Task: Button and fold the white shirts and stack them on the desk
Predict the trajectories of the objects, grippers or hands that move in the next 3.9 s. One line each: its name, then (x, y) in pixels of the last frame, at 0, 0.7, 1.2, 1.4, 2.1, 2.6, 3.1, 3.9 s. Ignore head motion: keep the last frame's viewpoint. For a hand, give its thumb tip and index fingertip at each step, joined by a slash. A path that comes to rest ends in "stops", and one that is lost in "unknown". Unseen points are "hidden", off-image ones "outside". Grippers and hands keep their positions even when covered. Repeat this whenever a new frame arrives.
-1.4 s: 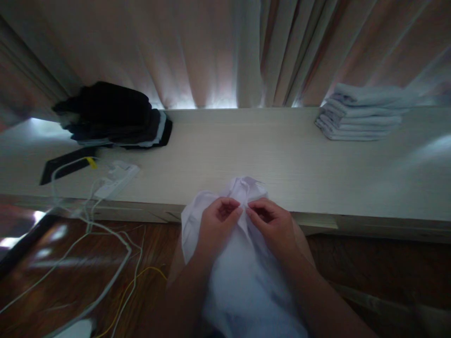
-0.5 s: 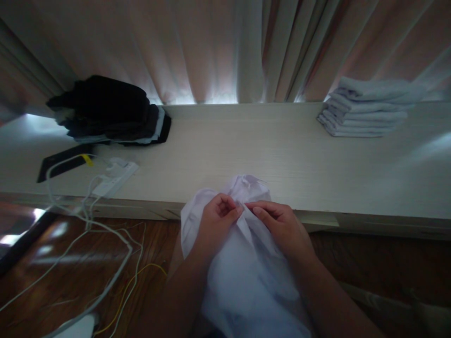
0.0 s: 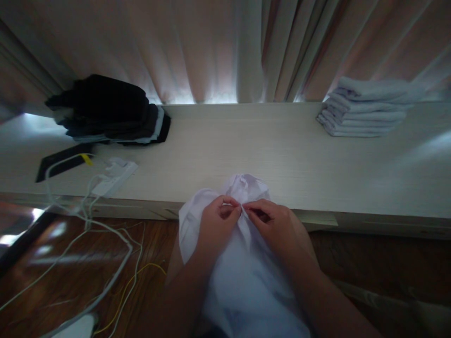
left hand: (243, 209)/(239, 208) (243, 212)/(240, 209) (241, 212)/(237, 212) (241, 213)/(236, 213) (238, 215)/(235, 215) (245, 212)/(243, 211) (244, 211)/(247, 213) (240, 210)/(243, 212)

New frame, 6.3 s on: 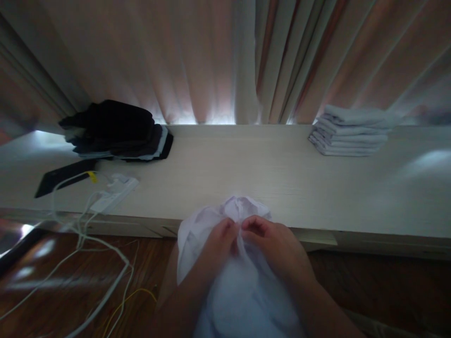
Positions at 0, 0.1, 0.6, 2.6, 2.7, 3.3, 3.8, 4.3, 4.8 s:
white button-up shirt: (240, 272) (240, 272) (236, 266) (239, 266) (238, 267) (235, 276) (231, 280) stops
left hand: (239, 222)/(237, 235) (240, 223)/(237, 236) (236, 223)/(232, 232) (240, 253)/(237, 255) (242, 253)/(236, 255) (241, 259)/(229, 260) (242, 259)/(231, 261) (235, 256)/(233, 264) (237, 251)/(237, 261)

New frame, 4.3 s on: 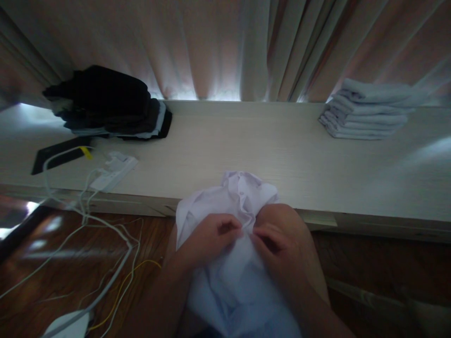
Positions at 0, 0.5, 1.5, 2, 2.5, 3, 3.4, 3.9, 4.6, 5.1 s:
white button-up shirt: (236, 256) (238, 257) (240, 257) (240, 259) (239, 259) (240, 259) (240, 258) (243, 260) (234, 256) (227, 262)
left hand: (242, 233)/(239, 240) (244, 229)/(243, 238) (245, 228)/(245, 239) (248, 231)/(249, 241) (247, 229)/(250, 235) (245, 230)/(244, 240) (244, 232)/(242, 240) (244, 228)/(245, 235) (244, 223)/(243, 229) (245, 231)/(237, 232)
right hand: (254, 238)/(249, 234) (256, 236)/(251, 230) (257, 232)/(255, 231) (257, 232)/(255, 231) (256, 233)/(259, 231) (252, 233)/(254, 234) (252, 231)/(251, 234) (253, 228)/(251, 230) (249, 232)/(247, 223) (246, 236)/(243, 242)

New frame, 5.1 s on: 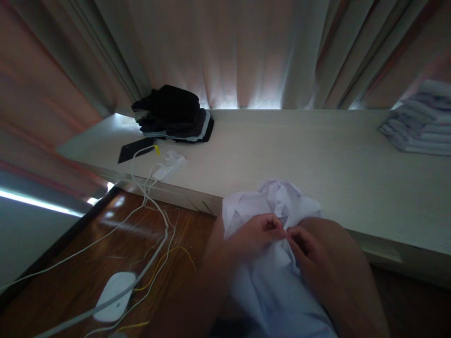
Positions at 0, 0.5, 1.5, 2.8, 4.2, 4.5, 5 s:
white button-up shirt: (271, 260) (268, 260) (286, 247) (300, 181) (303, 179) (299, 180) (296, 180)
left hand: (292, 235)/(280, 234) (287, 232)/(280, 231) (292, 214)/(274, 228) (300, 145)/(298, 147) (302, 155)/(298, 161) stops
right hand: (291, 240)/(288, 246) (283, 243)/(287, 246) (307, 230)/(312, 238) (322, 148)/(316, 151) (315, 157)/(315, 156) (312, 158)/(309, 157) (308, 159)/(306, 158)

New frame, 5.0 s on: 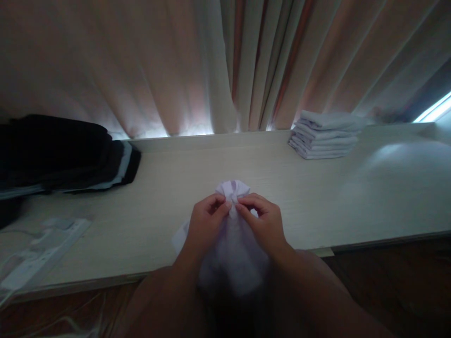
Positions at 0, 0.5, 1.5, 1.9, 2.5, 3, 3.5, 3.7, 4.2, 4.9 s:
left hand: (230, 204)/(229, 212) (232, 204)/(229, 213) (229, 204)/(235, 206) (230, 206)/(235, 211) (233, 209)/(234, 216) (232, 210)/(234, 219) (234, 207)/(234, 210) (231, 205)/(231, 209) (229, 206)/(226, 210) (217, 197)/(214, 199)
right hand: (238, 206)/(236, 205) (239, 206)/(235, 206) (235, 207)/(231, 202) (237, 211)/(229, 203) (240, 211)/(230, 205) (234, 211)/(234, 208) (238, 205)/(240, 203) (234, 211)/(236, 217) (236, 211)/(240, 212) (237, 207)/(234, 210)

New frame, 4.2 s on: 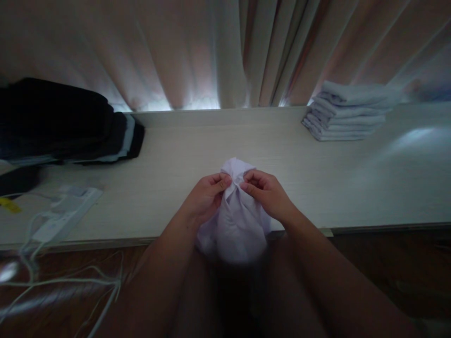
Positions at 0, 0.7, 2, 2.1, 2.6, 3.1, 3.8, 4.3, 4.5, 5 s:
left hand: (234, 180)/(231, 184) (222, 171)/(219, 175) (234, 191)/(226, 194) (237, 192)/(226, 198) (242, 190)/(230, 195) (237, 190)/(228, 193) (234, 191)/(231, 195) (235, 193)/(228, 198) (236, 194)/(229, 199) (233, 187)/(235, 195)
right hand: (241, 186)/(245, 188) (242, 183)/(239, 186) (236, 189)/(243, 190) (233, 191)/(242, 193) (241, 189)/(242, 189) (237, 189)/(236, 189) (238, 191)/(235, 190) (240, 193)/(235, 189) (238, 192)/(235, 190) (236, 187)/(232, 187)

